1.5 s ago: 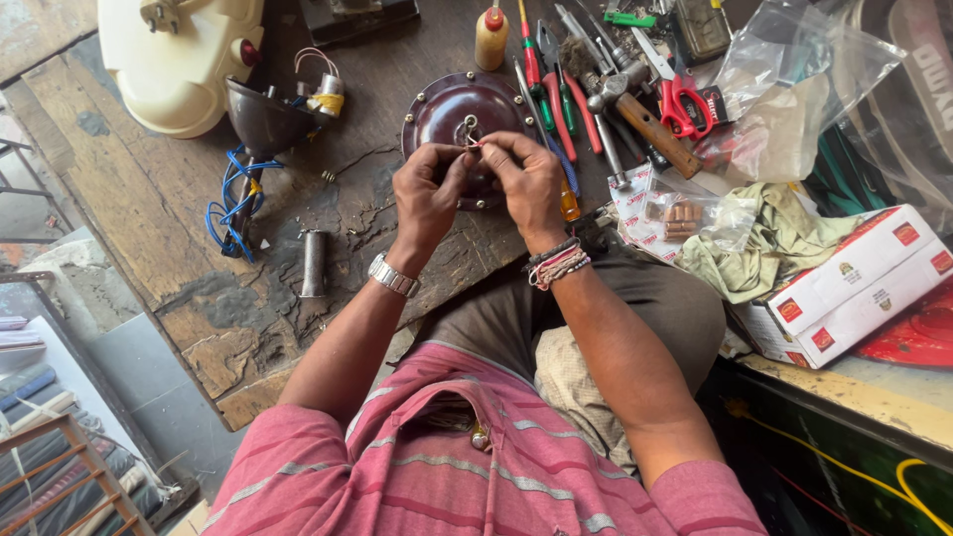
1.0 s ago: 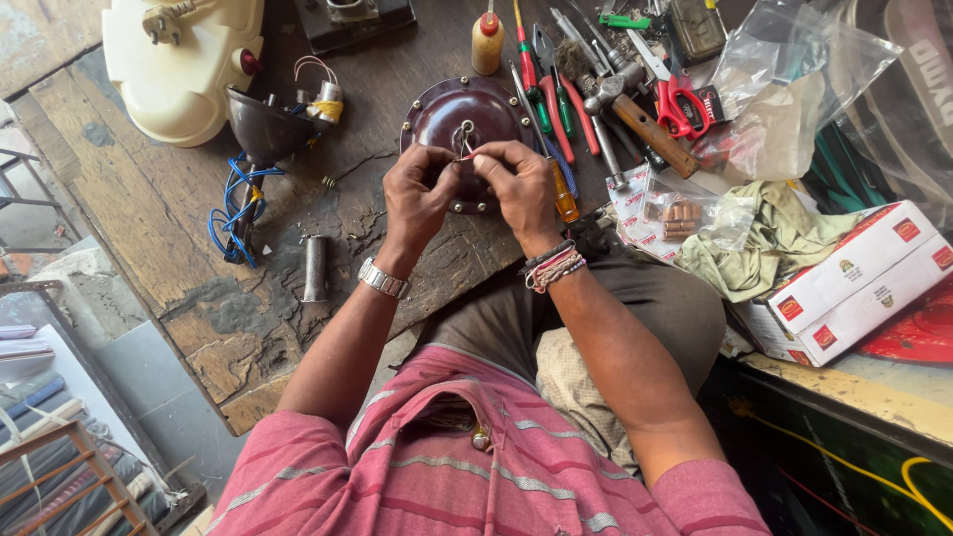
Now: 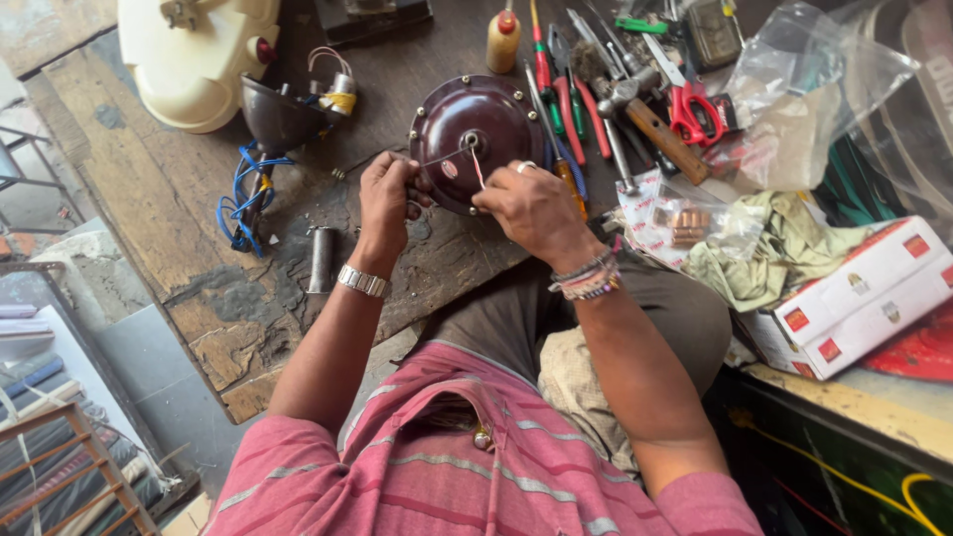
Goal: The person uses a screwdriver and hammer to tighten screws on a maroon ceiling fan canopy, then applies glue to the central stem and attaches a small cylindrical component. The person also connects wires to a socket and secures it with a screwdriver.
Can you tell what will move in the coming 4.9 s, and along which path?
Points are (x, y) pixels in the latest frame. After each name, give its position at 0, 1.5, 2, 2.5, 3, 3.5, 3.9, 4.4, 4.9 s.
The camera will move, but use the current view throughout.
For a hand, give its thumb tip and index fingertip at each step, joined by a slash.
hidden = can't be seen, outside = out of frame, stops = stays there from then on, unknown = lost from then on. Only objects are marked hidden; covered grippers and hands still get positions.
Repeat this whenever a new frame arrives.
dark cone-shaped fan canopy with rod and blue wires: (278, 118) (278, 118) (278, 118) (278, 118) (278, 118) (306, 111) (331, 104) (311, 77) (317, 90)
white cylindrical capacitor with yellow tape: (341, 95) (341, 95) (341, 95) (341, 95) (341, 95) (341, 95) (386, 113) (382, 91) (378, 66)
left hand: (409, 160)/(415, 165) (330, 97)/(325, 96) (353, 228)/(346, 223) (454, 198)/(455, 190) (452, 206)/(460, 190) (305, 90)/(241, 46) (355, 128)/(303, 40) (380, 98)/(375, 101) (377, 85)/(366, 75)
right hand: (480, 203)/(480, 202) (486, 239)/(488, 218) (484, 242)/(487, 220) (460, 206)/(457, 191) (477, 196)/(482, 190) (479, 193)/(485, 189) (480, 191)/(485, 187) (486, 186)/(492, 181) (511, 167)/(506, 161)

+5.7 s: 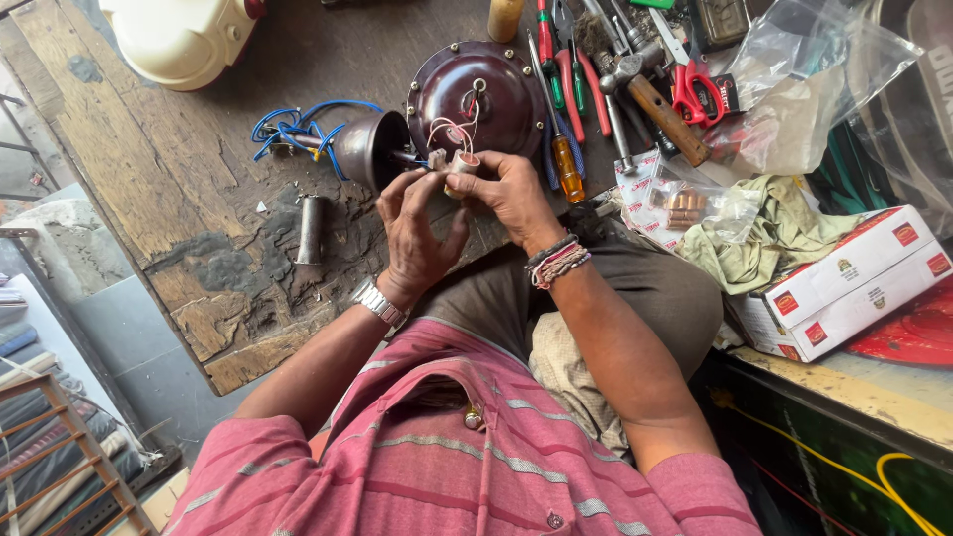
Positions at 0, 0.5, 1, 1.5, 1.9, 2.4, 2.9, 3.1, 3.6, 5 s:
dark cone-shaped fan canopy with rod and blue wires: (371, 150) (408, 45) (458, 13) (492, 26) stops
white cylindrical capacitor with yellow tape: (462, 170) (507, 115) (544, 85) (531, 104) (507, 123) (452, 134) (449, 125) (450, 128) (450, 132) (443, 126)
left hand: (460, 212)/(435, 179) (428, 143)/(370, 85) (486, 94)/(459, 93) (466, 98)/(464, 87) (459, 109)/(463, 81) (469, 172)/(429, 109) (452, 134)/(433, 107) (449, 129)/(443, 119) (454, 138)/(443, 120) (446, 126)/(448, 94)
right hand: (456, 176)/(452, 166) (513, 115)/(508, 107) (552, 78)/(545, 77) (509, 115)/(532, 92) (490, 134)/(512, 106) (464, 163)/(468, 126) (475, 137)/(475, 123) (482, 130)/(483, 121) (471, 127)/(475, 125) (465, 119)/(473, 125)

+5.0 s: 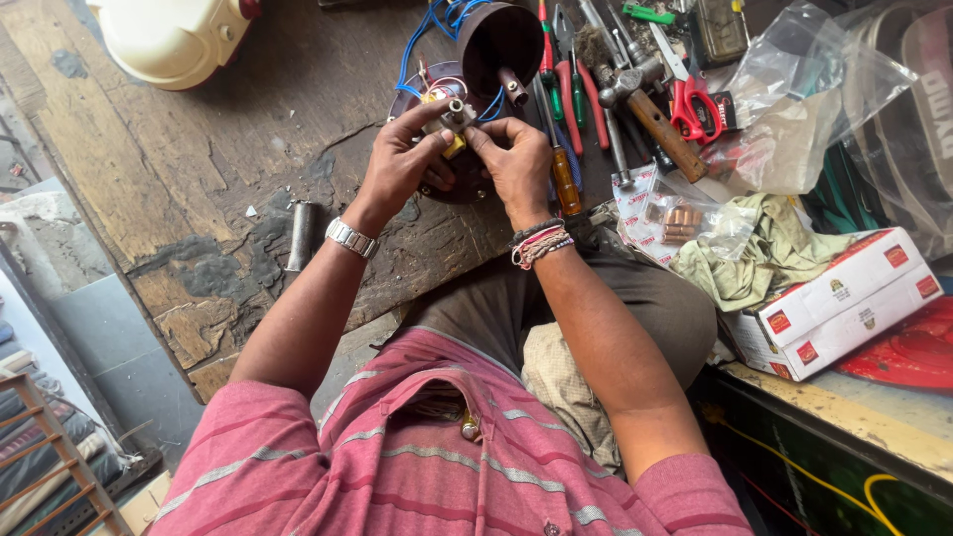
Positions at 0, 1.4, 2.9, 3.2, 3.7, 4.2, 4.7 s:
screwdriver with amber handle: (557, 147) (565, 193) (525, 248) (530, 242) (528, 251) (526, 245) (535, 246)
right hand: (467, 129)/(474, 135) (561, 208)/(579, 183) (535, 253)/(524, 253) (538, 245)/(528, 253) (532, 252)/(538, 246) (538, 255)/(543, 245) (546, 260)/(558, 255)

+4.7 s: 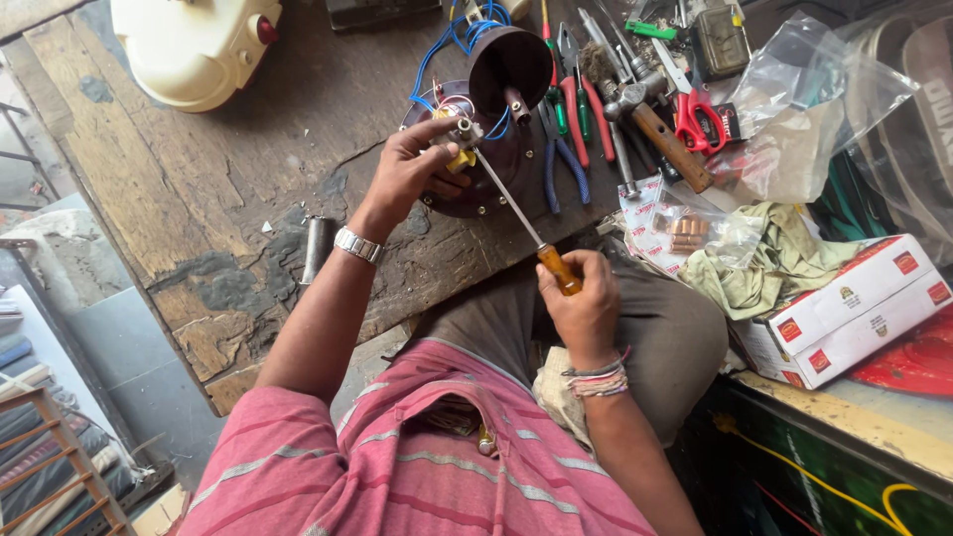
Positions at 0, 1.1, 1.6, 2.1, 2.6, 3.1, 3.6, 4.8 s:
right hand: (553, 261)/(565, 257) (554, 255)/(534, 261) (546, 265)/(553, 255) (549, 261)/(564, 249) (545, 261)/(543, 264) (552, 253)/(530, 266) (560, 255)/(540, 259) (536, 264)/(534, 253)

